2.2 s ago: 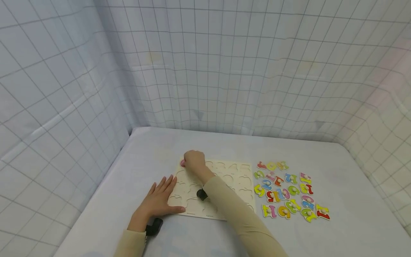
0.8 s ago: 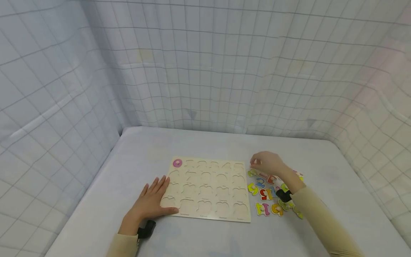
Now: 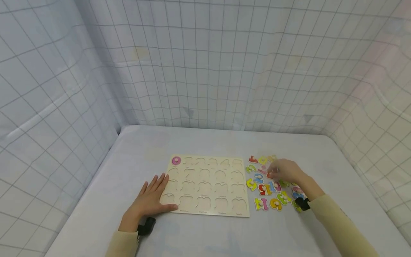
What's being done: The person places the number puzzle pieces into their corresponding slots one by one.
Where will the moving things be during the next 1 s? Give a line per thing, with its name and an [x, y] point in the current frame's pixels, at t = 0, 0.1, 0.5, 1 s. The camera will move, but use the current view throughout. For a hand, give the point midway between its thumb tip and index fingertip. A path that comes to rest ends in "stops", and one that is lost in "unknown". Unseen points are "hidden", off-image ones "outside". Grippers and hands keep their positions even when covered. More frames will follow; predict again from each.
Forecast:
orange-red number 1 piece: [270, 175] [270, 175] [270, 166] [236, 163]
right hand: [262, 174] [263, 174] [262, 167] [233, 163]

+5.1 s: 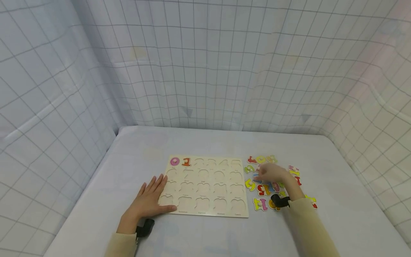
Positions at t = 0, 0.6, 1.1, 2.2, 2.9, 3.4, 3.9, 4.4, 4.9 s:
blue number 2 piece: [256, 178] [253, 173] [222, 167] [198, 163] stops
right hand: [252, 179] [245, 172] [216, 168] [193, 162] [192, 162] [197, 163] [229, 166] [242, 169] [242, 169]

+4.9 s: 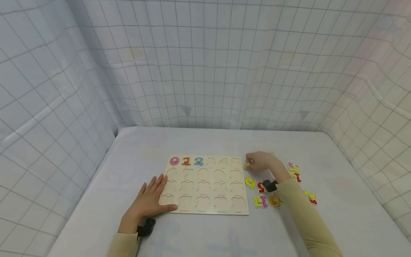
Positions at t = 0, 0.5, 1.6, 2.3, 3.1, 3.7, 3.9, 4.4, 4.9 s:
green number 3 piece: [247, 166] [229, 163] [210, 162] stops
red number 4 piece: [251, 157] [251, 157] [251, 157] [251, 157] [251, 157] [250, 157] [250, 157] [250, 157] [233, 158]
right hand: [242, 167] [223, 162] [204, 162] [205, 162] [228, 152] [246, 156] [246, 158] [245, 157] [228, 157]

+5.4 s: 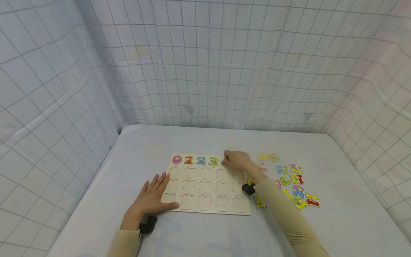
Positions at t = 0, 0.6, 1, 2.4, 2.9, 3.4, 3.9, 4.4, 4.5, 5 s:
yellow number 5 piece: [251, 182] [251, 182] [251, 182] [251, 182] [251, 181] [250, 175] [239, 165] stops
right hand: [218, 162] [218, 162] [218, 162] [247, 171] [244, 183] [243, 174] [233, 163] stops

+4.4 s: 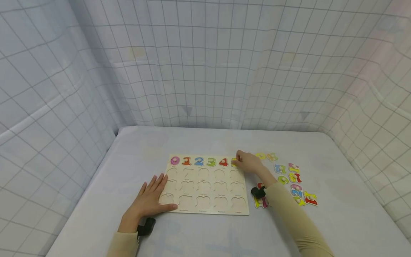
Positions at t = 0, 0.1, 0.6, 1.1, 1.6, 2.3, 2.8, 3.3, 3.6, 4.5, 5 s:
green number 6 piece: [283, 180] [283, 180] [283, 180] [283, 180] [283, 180] [283, 181] [283, 182] [267, 172] [237, 167] [174, 174] [170, 174]
right hand: [228, 162] [228, 162] [228, 162] [228, 163] [234, 163] [273, 176] [277, 182] [262, 170] [232, 165] [169, 172] [165, 172]

